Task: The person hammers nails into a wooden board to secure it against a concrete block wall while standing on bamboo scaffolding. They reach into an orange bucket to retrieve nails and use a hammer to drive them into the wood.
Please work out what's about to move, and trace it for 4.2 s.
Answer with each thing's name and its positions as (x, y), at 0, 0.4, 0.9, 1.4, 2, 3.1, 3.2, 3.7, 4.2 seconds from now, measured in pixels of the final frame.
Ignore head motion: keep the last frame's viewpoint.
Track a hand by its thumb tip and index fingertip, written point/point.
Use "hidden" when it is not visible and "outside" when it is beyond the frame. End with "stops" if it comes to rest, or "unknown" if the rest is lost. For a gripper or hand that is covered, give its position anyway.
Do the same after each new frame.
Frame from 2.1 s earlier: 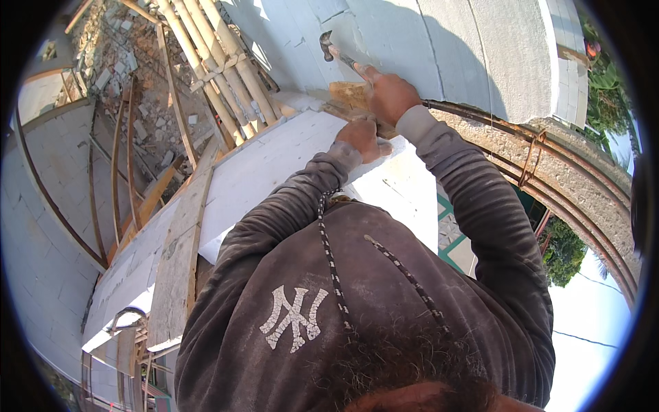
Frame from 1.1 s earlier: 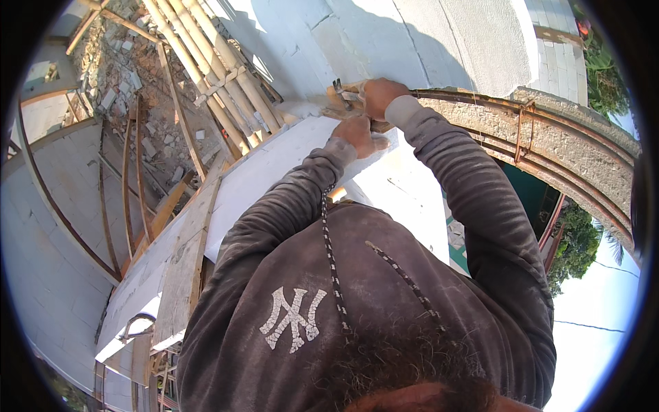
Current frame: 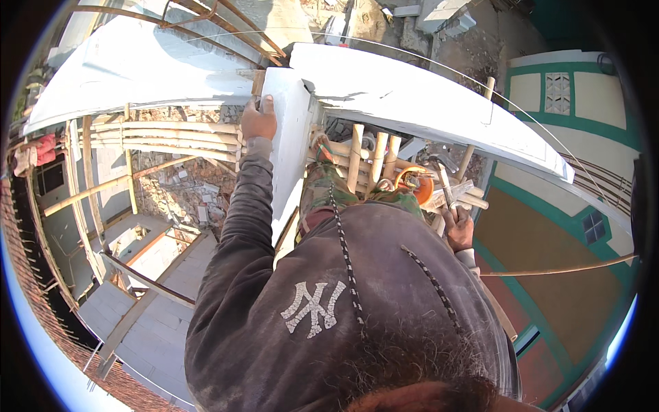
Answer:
claw hammer: (446, 187) (466, 222) (443, 227) (417, 213) (405, 201) hidden hidden hidden hidden
left hand: (270, 97)/(254, 99) (279, 112)/(248, 98) (264, 118)/(240, 99) (262, 124)/(237, 103) (395, 170)/(393, 162) (409, 169)/(419, 163) stops
right hand: (444, 211)/(449, 216) (456, 234)/(455, 239) (430, 243)/(435, 241) (415, 231)/(417, 229) (406, 211)/(407, 210) (410, 185)/(411, 186) (406, 183)/(410, 185) (405, 183)/(412, 180) (406, 184)/(412, 179)

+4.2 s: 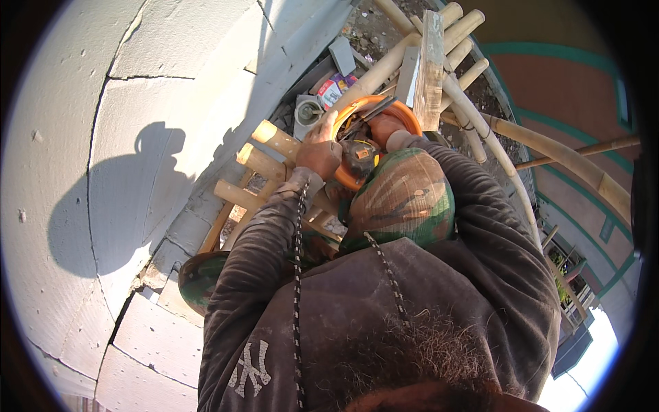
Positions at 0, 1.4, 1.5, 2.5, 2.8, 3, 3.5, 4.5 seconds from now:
left hand: (337, 140)/(332, 111) (370, 138)/(367, 116) (367, 138)/(365, 121) (336, 142)/(326, 129) (344, 143)/(339, 129) (360, 149)/(354, 135) (355, 157)/(350, 138) (339, 139)/(331, 120)
right hand: (369, 138)/(365, 119) (395, 117)/(392, 116) (390, 119)/(389, 121) (368, 124)/(373, 120) (367, 121)/(370, 117) (378, 123)/(379, 123) (377, 128)/(378, 127) (364, 110)/(365, 105)

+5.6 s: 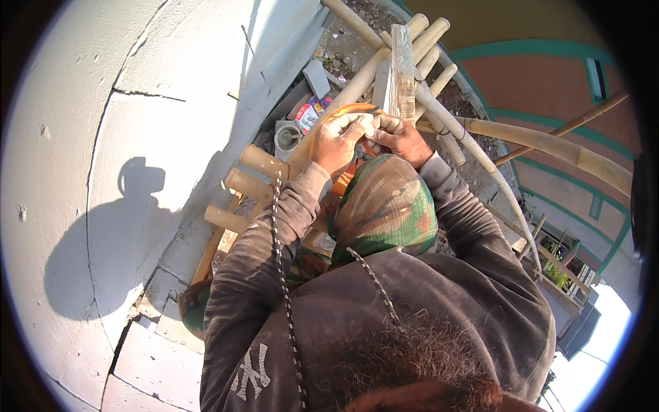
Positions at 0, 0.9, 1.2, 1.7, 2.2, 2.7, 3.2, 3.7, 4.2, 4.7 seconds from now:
short wooden board: (403, 72) (410, 73) (429, 60) (195, 193) (98, 352) (105, 378) (103, 384) (98, 389) (85, 342) (88, 334)
handful of nails: (369, 124) (198, 206) (186, 193) hidden hidden hidden hidden hidden hidden hidden
left hand: (363, 121)/(366, 117) (185, 192)/(194, 182) (207, 185)/(204, 177) (230, 207)/(186, 193) (126, 311)/(128, 307) (131, 324)/(131, 296) (124, 327)/(125, 297) (125, 336)/(127, 301) (127, 332)/(125, 297) (123, 330)/(124, 295)
right hand: (369, 132)/(367, 135) (417, 110)/(424, 106) (475, 83)/(476, 67) (176, 248)/(99, 228) (96, 385)/(78, 373) (104, 409)/(88, 404) unknown

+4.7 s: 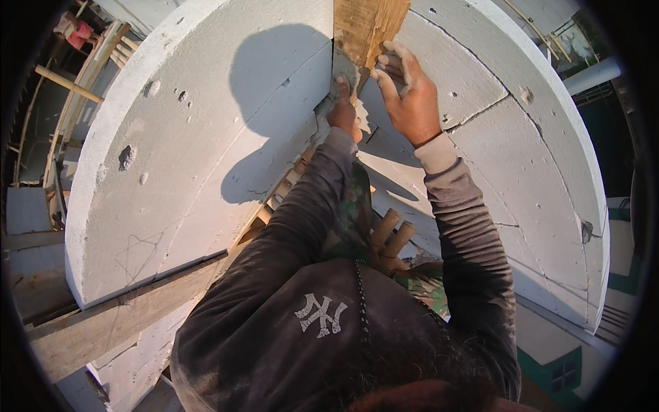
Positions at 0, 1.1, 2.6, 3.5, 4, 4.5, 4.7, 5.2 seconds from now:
claw hammer: hidden hidden (399, 324) (425, 345) (444, 208) (394, 73) (395, 75) (377, 77)
short wooden board: (364, 36) (328, 12) (308, 17) (334, 17) (346, 20) (356, 17) stops
left hand: (339, 77)/(353, 91) (335, 35)/(326, 57) (311, 23)/(313, 34) (338, 41)/(333, 48) (342, 49)/(334, 54) (345, 52)/(345, 63) (345, 51)/(347, 62) (344, 58)/(344, 60)
right hand: (378, 72)/(388, 46) (433, 184)/(434, 163) (396, 331)/(396, 338) (414, 346)/(417, 350) (440, 239)/(446, 239) (385, 112)/(385, 128) (385, 112)/(390, 128) (385, 111)/(400, 118)

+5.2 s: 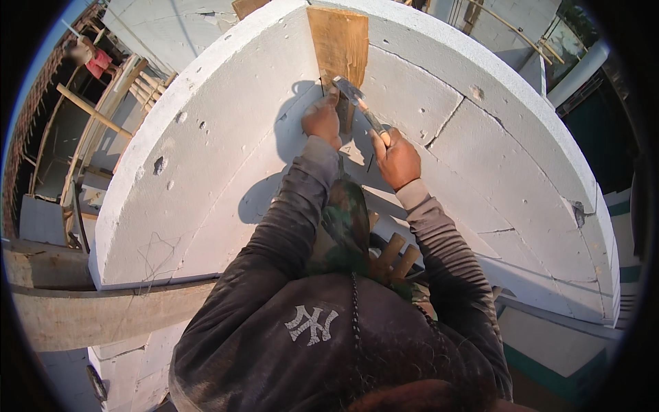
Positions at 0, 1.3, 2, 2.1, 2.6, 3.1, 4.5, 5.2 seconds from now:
claw hammer: (364, 108) (392, 88) (385, 92) (394, 108) (374, 116) (377, 109) stops
left hand: (334, 94)/(336, 96) (355, 113)/(326, 101) (352, 113)/(327, 101) (351, 113)/(325, 102) (350, 114)/(326, 100) (334, 125)/(324, 120) (335, 125)/(336, 124) (337, 104)/(333, 103)
right hand: (373, 137)/(388, 142) (376, 124)/(373, 141) (377, 127)/(377, 143) (381, 135)/(381, 150) (373, 142)/(380, 156) (376, 135)/(386, 147) (379, 135)/(390, 147) (381, 134)/(393, 146)

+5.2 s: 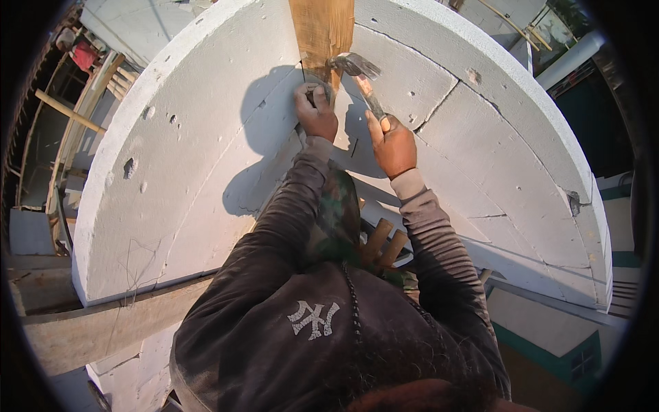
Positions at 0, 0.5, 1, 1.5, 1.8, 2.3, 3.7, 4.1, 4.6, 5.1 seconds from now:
claw hammer: (366, 90) (370, 87) (330, 120) (334, 111) (334, 110) (383, 84) (309, 116) (333, 112) (314, 134) (319, 119)
left hand: (320, 88)/(316, 88) (322, 87)/(318, 88) (324, 91)/(318, 93) (323, 85)/(317, 87) (323, 85)/(313, 81) (337, 92)/(308, 78) (336, 99)/(307, 84) (338, 95)/(310, 77) (337, 99)/(309, 85) (333, 97)/(305, 83)
right hand: (368, 118)/(381, 131) (377, 120)/(390, 132) (364, 151)/(380, 145) (366, 146)/(382, 140) (364, 140)/(382, 139) (375, 122)/(384, 136) (338, 153)/(357, 146) (352, 144)/(369, 146) (347, 152)/(364, 150) (347, 150)/(364, 149)

